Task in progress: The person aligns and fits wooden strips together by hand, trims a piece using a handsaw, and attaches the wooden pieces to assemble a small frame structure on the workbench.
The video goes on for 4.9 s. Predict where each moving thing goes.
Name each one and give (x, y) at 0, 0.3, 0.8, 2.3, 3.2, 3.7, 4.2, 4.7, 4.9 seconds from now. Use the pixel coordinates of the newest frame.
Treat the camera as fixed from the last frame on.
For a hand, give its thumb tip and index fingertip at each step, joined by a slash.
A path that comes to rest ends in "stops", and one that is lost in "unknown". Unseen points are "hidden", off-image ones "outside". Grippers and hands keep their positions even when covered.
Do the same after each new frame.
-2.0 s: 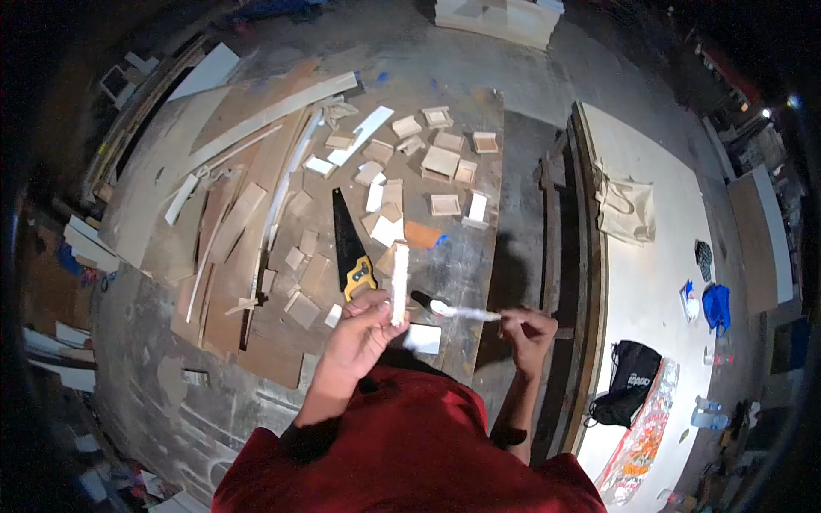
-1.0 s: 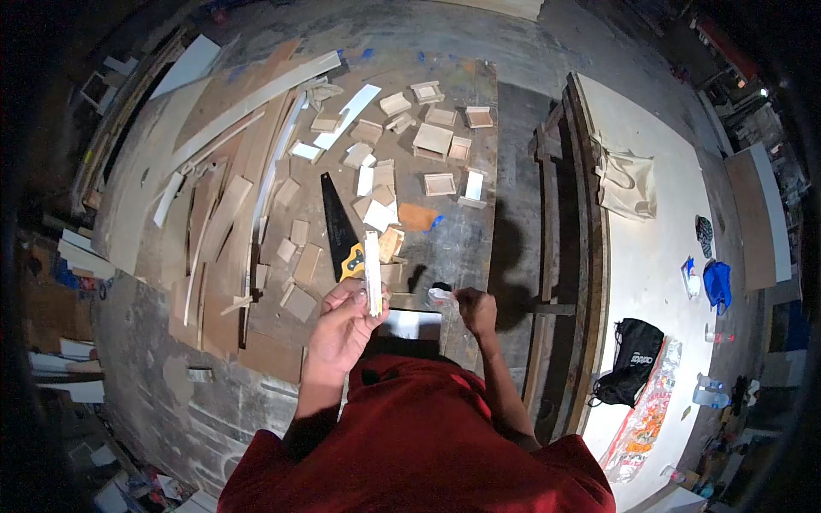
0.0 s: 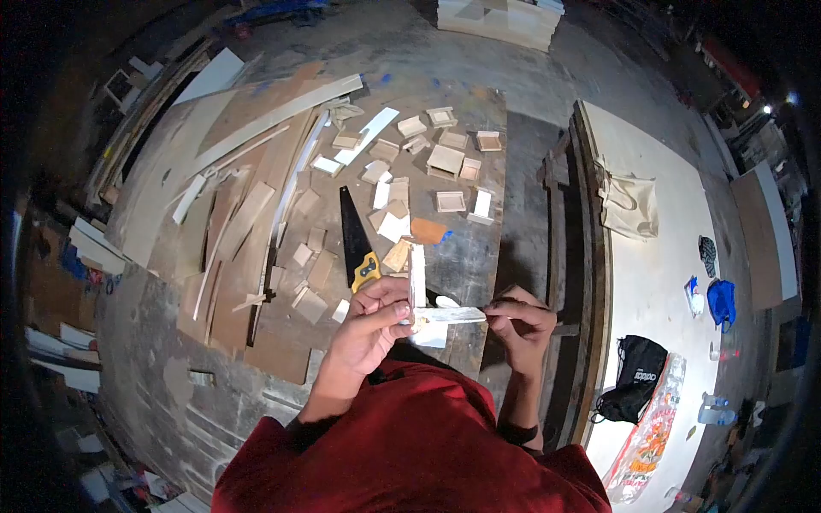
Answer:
narrow wooden strip: (418, 285) (420, 297) (429, 307) (428, 304) (432, 299) (429, 301) (419, 296) (416, 297) (412, 301)
flat glue spreader stick: (454, 314) (463, 322) (473, 334) (464, 309) (468, 296) (464, 288) (447, 305) (453, 320) (456, 322)
left hand: (399, 307)/(409, 285) (401, 320)/(411, 295) (408, 328)/(420, 302) (411, 324)/(421, 305) (413, 319)/(426, 298) (411, 323)/(421, 298) (402, 321)/(410, 292) (397, 321)/(407, 292) (395, 324)/(405, 296)
right hand: (489, 318)/(489, 307) (499, 332)/(498, 316) (502, 344)/(502, 330) (496, 318)/(494, 303) (503, 305)/(499, 291) (492, 297)/(490, 283) (480, 309)/(479, 290) (481, 332)/(483, 310) (484, 337)/(487, 314)

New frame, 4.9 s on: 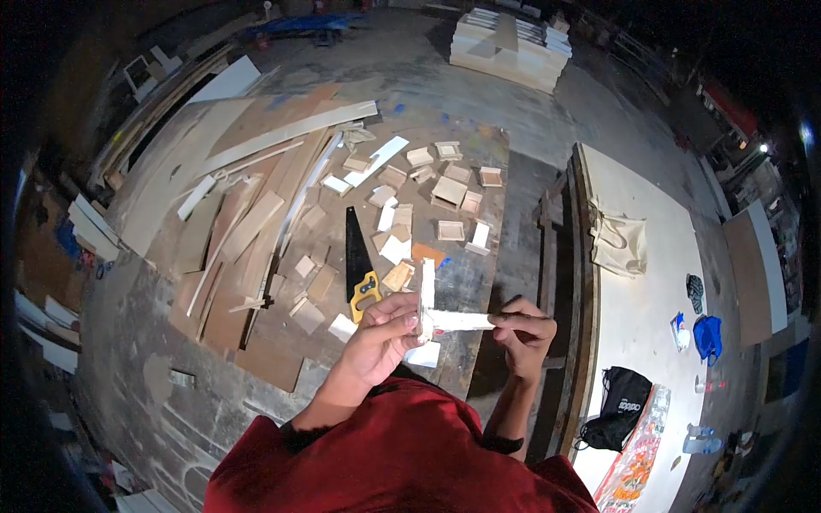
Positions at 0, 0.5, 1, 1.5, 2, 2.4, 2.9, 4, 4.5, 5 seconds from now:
narrow wooden strip: (426, 300) (428, 298) (420, 287) (422, 286) (430, 293) (442, 308) (444, 309) (450, 321) (447, 327) (438, 346)
flat glue spreader stick: (463, 321) (463, 319) (463, 323) (473, 319) (476, 328) (469, 344) (465, 343) (485, 306) (481, 337) (470, 339)
left hand: (409, 320)/(420, 296) (410, 318)/(419, 296) (412, 312)/(409, 290) (416, 311)/(408, 289) (420, 320)/(418, 296) (421, 330)/(431, 311) (424, 330)/(434, 311) (429, 341)/(439, 322) (424, 348)/(434, 326) (420, 368)/(428, 345)
right hand: (488, 334)/(490, 316) (494, 328)/(496, 315) (485, 341)/(493, 323) (490, 342)/(498, 330) (493, 347)/(503, 338) (495, 354)/(500, 344) (490, 354)/(499, 343) (513, 317)/(517, 308) (509, 350)/(512, 337) (499, 354)/(500, 346)

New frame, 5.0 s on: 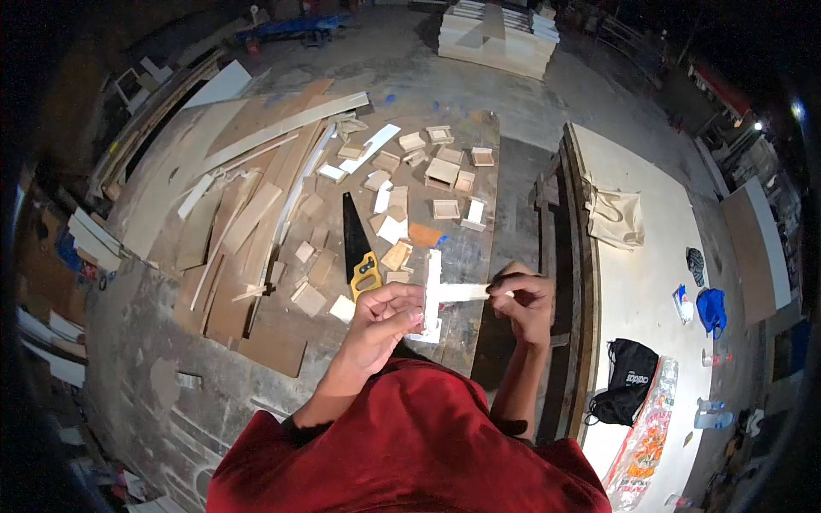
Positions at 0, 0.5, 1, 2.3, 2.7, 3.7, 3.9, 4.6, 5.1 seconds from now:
narrow wooden strip: (431, 291) (408, 288) (339, 289) (201, 285) (189, 286) (233, 270) (244, 267) (295, 254) (314, 250)
flat glue spreader stick: (464, 292) (435, 299) (451, 286) (438, 297) (438, 297) (438, 297) (438, 297) hidden hidden
square wooden panel with edge strip: (308, 299) (308, 299) (308, 299) (308, 299) (295, 298) (301, 282) (313, 272) (345, 241) (349, 234)
left hand: (415, 314)/(421, 291) (395, 311)/(398, 287) (334, 311)/(333, 291) (198, 296)/(200, 288) (187, 296)/(188, 289) (230, 283)/(231, 271) (241, 277)/(243, 266) (295, 263)/(296, 246) (319, 260)/(318, 254)
right hand: (493, 300)/(494, 292) (465, 300)/(464, 291) (472, 289)/(470, 287) (303, 304)/(308, 282) (288, 305)/(297, 278) (283, 275)/(288, 261) (302, 261)/(301, 251) (334, 243)/(335, 236) (349, 232)/(343, 227)

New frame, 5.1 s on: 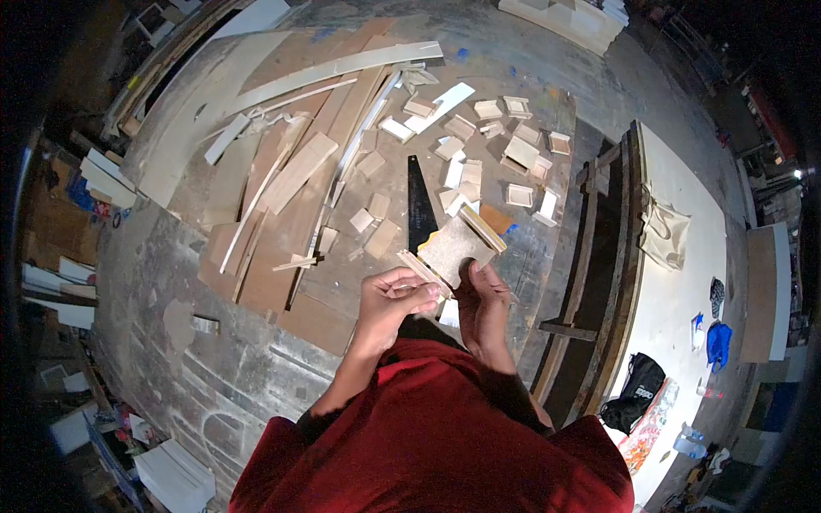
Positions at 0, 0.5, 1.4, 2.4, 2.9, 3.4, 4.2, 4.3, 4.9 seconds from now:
square wooden panel with edge strip: (458, 249) (457, 246) (454, 247) (451, 248) (450, 246) (450, 244) (451, 243) (449, 244) (438, 249)
left hand: (432, 288)/(429, 278) (436, 280)/(430, 266) (434, 280)/(416, 243) (426, 274)/(410, 240) (425, 272)/(411, 238) (426, 268)/(422, 260) (425, 270)/(419, 271) (424, 272)/(417, 272) (412, 276)/(408, 275)
right hand: (475, 263)/(464, 251) (470, 271)/(461, 263) (465, 269)/(455, 258) (463, 268)/(452, 254) (463, 266)/(454, 256) (465, 265)/(454, 259) (440, 286)/(450, 274) (439, 288)/(446, 281) (431, 290)/(434, 296)

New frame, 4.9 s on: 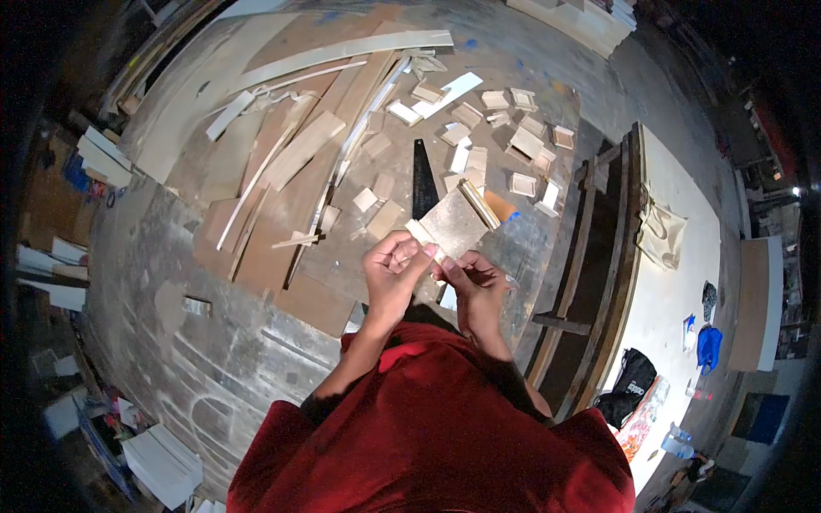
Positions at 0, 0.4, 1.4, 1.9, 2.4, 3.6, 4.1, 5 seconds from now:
narrow wooden strip: (428, 244) (407, 243) (425, 284) (425, 294) (343, 286) (249, 257) (274, 246) (341, 276)
square wooden panel with edge strip: (455, 222) (438, 239) (458, 285) (456, 276) (363, 257) (271, 229) (299, 206) (374, 226)
thin wood sliver: hidden hidden hidden hidden hidden hidden (345, 268) (364, 274)
left hand: (430, 246)/(425, 245) (408, 238)/(406, 241) (426, 278)/(429, 278) (423, 289)/(424, 286) (341, 283)/(336, 266) (241, 259)/(253, 227) (271, 247)/(267, 218) (339, 282)/(328, 252)
right hand: (446, 262)/(449, 269) (492, 261)/(463, 261) (504, 279)/(484, 288) (518, 288)/(495, 297) (460, 288)/(458, 289) (461, 269)/(465, 270) (366, 282)/(353, 266) (402, 308)/(390, 290)

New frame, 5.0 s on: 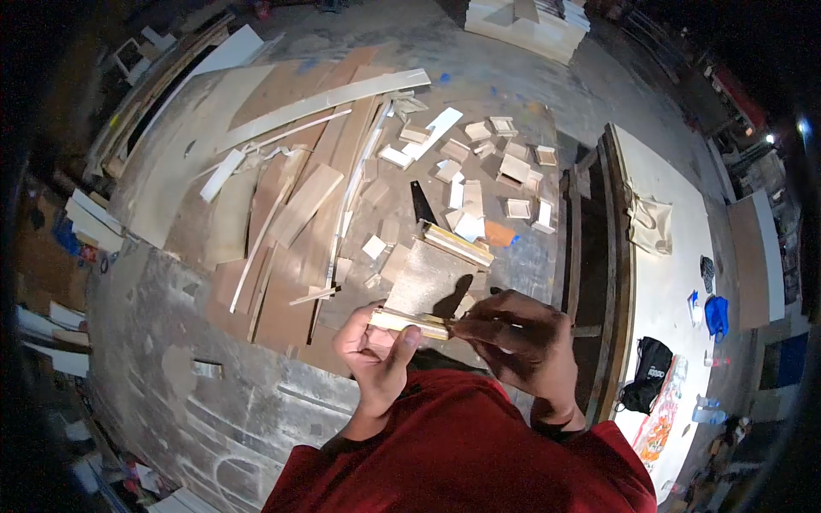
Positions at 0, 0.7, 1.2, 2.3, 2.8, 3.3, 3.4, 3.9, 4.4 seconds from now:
narrow wooden strip: (410, 324) (463, 338) (476, 320) (485, 321) (473, 325) (464, 323) (462, 322) (457, 313) (459, 307)
square wooden panel with edge strip: (434, 276) (484, 286) (476, 277) (469, 288) (452, 283) (442, 280) (440, 279) (430, 270) (431, 264)
thin wood sliver: (436, 319) (486, 327) (542, 344) (494, 351) (478, 347) (472, 334) (481, 327) (500, 304) (500, 307)
left hand: (411, 330)/(393, 306) (464, 342)/(447, 325) (463, 322)/(469, 312) (467, 325)/(472, 318) (453, 324)/(463, 317) (450, 320)/(447, 306) (447, 319)/(442, 307) (440, 313)/(434, 296) (445, 306)/(437, 283)
right hand: (471, 341)/(465, 329) (519, 346)/(518, 338) (568, 354)/(572, 345) (523, 359)/(524, 347) (505, 352)/(505, 343) (502, 336)/(502, 331) (510, 332)/(510, 325) (525, 312)/(529, 302) (523, 312)/(525, 302)

